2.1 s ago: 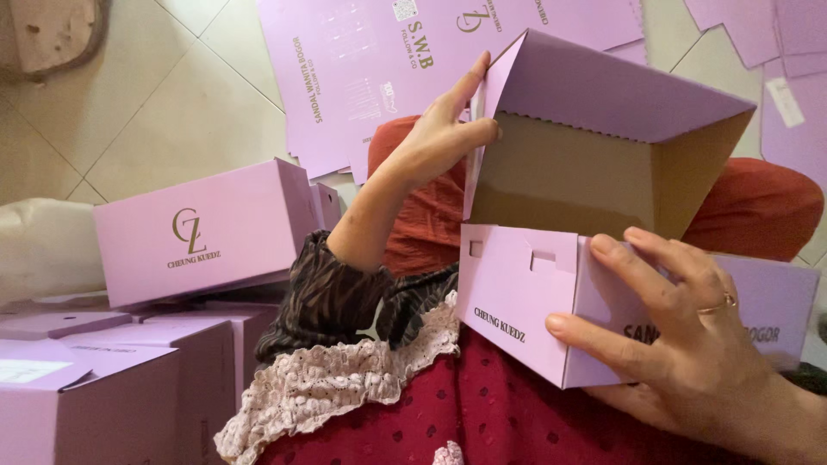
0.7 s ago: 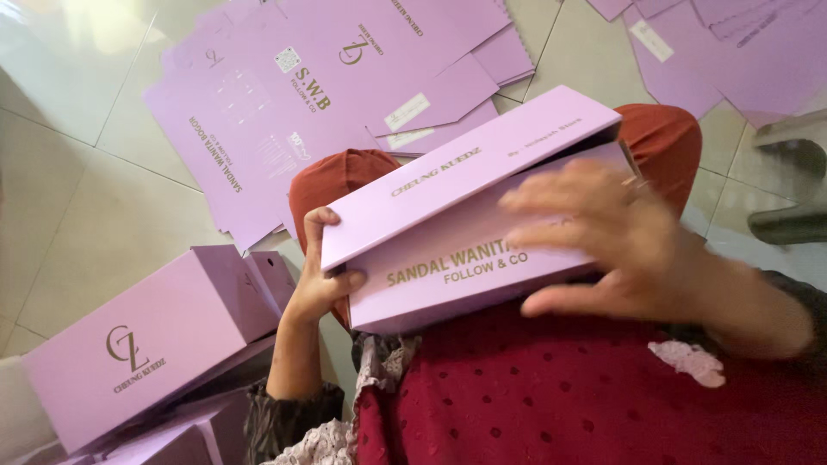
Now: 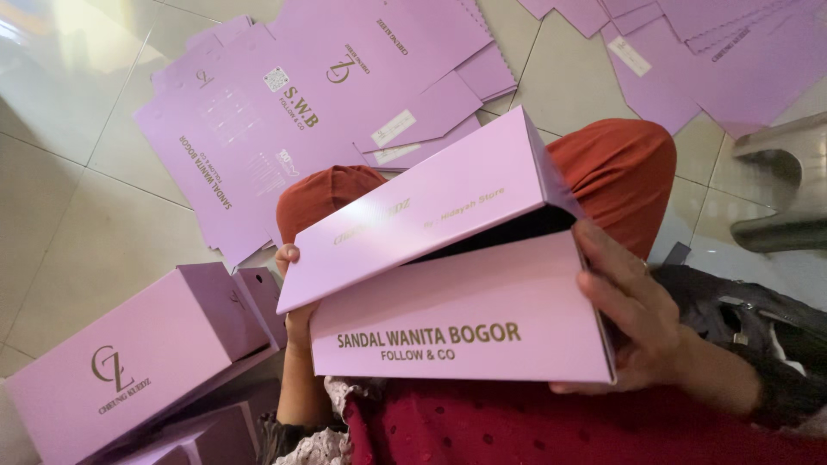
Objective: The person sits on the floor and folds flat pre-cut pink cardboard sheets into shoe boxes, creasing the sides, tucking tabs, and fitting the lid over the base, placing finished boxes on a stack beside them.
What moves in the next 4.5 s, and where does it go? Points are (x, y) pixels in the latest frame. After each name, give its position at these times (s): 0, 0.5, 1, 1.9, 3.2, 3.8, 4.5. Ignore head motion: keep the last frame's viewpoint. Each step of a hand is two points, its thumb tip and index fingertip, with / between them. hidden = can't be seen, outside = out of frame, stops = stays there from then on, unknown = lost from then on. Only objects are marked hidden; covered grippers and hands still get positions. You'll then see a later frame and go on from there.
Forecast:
pink shoe box: (446, 258) (425, 290) (421, 273) (412, 254) (582, 200) (596, 179) (595, 162)
left hand: (321, 286)/(297, 254) (283, 278)/(269, 244) (285, 218)/(298, 192) (279, 274)/(264, 229) (446, 183)/(424, 123) (463, 218)/(439, 93) (473, 182)/(428, 79)
right hand: (550, 381)/(583, 272) (531, 436)/(525, 414) (510, 412)/(496, 367) (538, 323)/(546, 222) (651, 303)/(632, 162) (697, 250)/(667, 144) (686, 202)/(637, 100)

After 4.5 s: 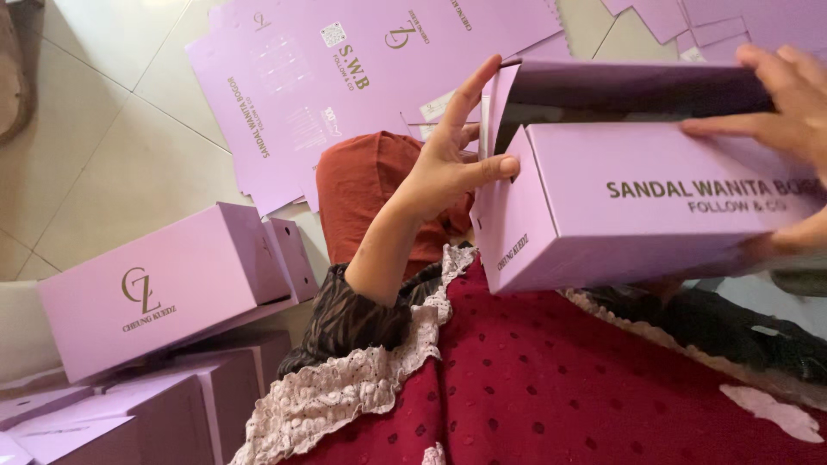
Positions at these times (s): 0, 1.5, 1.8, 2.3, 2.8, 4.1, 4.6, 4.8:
pink shoe box: (646, 174) (504, 55) (489, 52) (520, 35) (533, 43) (520, 71) (515, 70) (513, 70)
left hand: (522, 172)/(493, 60) (453, 120)/(428, 68) (439, 120)/(386, 97) (423, 121)/(403, 71) (425, 127)/(416, 82) (407, 114)/(414, 105) (420, 103)/(393, 98) (426, 102)/(404, 90)
right hand: (727, 233)/(698, 120) (533, 120)/(527, 47) (516, 107)/(485, 32) unknown

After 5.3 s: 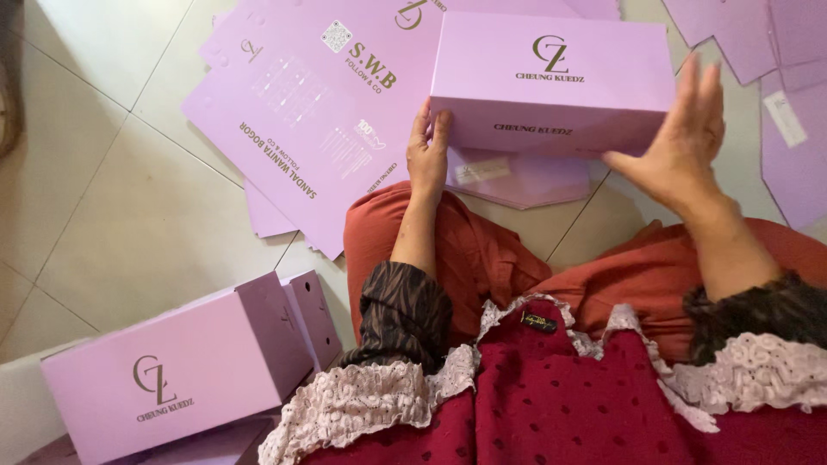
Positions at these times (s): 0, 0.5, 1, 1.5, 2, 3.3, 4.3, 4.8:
pink shoe box: (552, 85) (532, 79) (487, 77) (456, 95) (453, 85) (462, 107) (479, 116) (504, 99)
left hand: (446, 114)/(426, 98) (410, 115)/(398, 96) (363, 116)/(343, 105) (484, 151)/(498, 36) (451, 72)/outside (506, 140)/(544, 68) (537, 166)/(563, 124) (371, 124)/(382, 109)
right hand: (597, 165)/(679, 74) (645, 112)/(647, 93) (585, 137)/(630, 72) (563, 134)/(581, 105) (548, 147)/(578, 109) (549, 128)/(571, 102) (585, 100)/(556, 111) (630, 78)/(589, 92)

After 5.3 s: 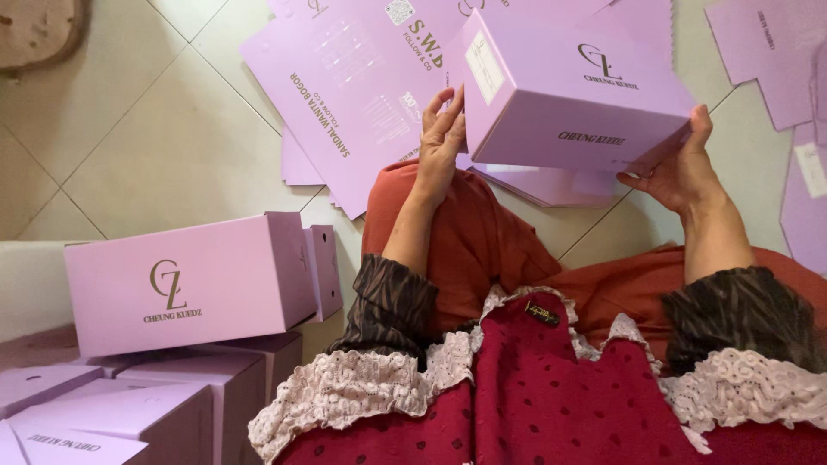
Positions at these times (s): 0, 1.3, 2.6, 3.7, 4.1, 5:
pink shoe box: (569, 93) (576, 112) (556, 94) (85, 235) (122, 290) (156, 306)
left hand: (461, 117)/(464, 89) (476, 102)/(458, 107) (462, 117)/(442, 108) (206, 242)/(162, 241) (164, 331)/(182, 291) (320, 199)/(321, 195)
right hand: (708, 104)/(641, 117) (679, 133)/(660, 139) (627, 136)/(628, 130) (566, 160)/(563, 134) (565, 159)/(556, 138) (545, 182)/(540, 163)

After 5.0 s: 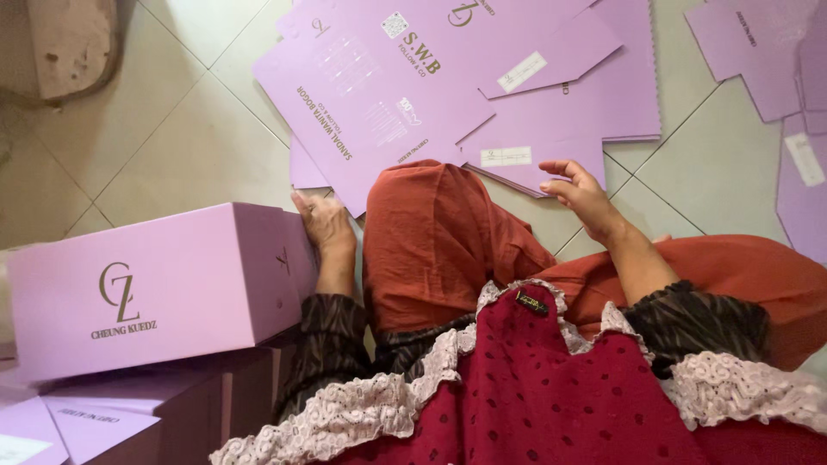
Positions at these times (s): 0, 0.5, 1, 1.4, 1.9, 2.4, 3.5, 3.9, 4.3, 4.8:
flat pink pre-cut cardboard sheet: (426, 54) (426, 54) (425, 57) (419, 59) (389, 35) (478, 27) (506, 68) (502, 48) (507, 67) (544, 109)
left hand: (329, 211)/(330, 207) (337, 254)/(336, 256) (480, 153)/(455, 93) (465, 118)/(463, 98) outside outside (501, 155)/(495, 138) (470, 114)/(421, 96) (455, 125)/(424, 100) (453, 131)/(440, 98)
right hand: (545, 186)/(540, 169) (536, 214)/(536, 194) (534, 229)/(535, 208) (530, 239)/(530, 216) (532, 223)/(538, 193) (566, 200)/(606, 115) (620, 202)/(614, 167) (540, 179)/(555, 178) (483, 237)/(485, 212) (650, 158)/(700, 134)

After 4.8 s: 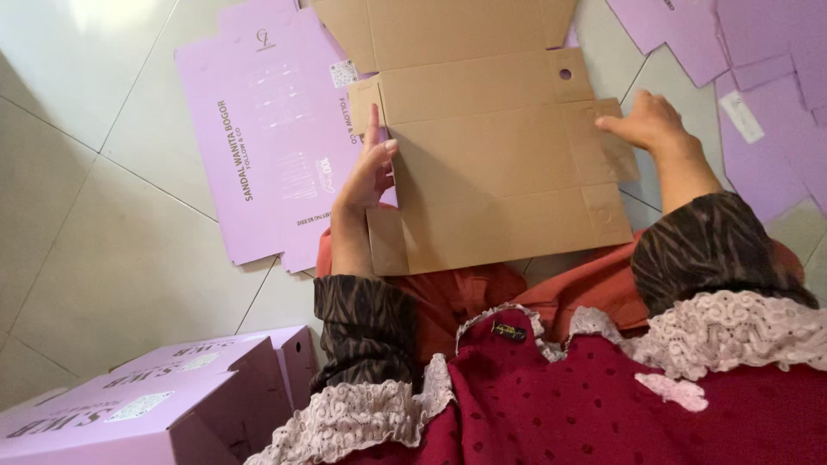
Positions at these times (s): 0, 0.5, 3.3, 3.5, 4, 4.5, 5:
flat pink pre-cut cardboard sheet: (478, 110) (475, 114) (509, 83) (517, 67) (494, 29) (486, 11) (488, 16)
left hand: (391, 145)/(370, 109) (378, 115)/(367, 107) (437, 141)/(437, 101) (424, 124)/(410, 95) (471, 184)/(482, 147) (451, 171)/(462, 138) (414, 129)/(406, 135)
right hand: (591, 123)/(633, 89) (593, 130)/(610, 108) (574, 11)/(575, 5) outside (542, 189)/(512, 134) (539, 136)/(504, 119) (566, 135)/(547, 119)

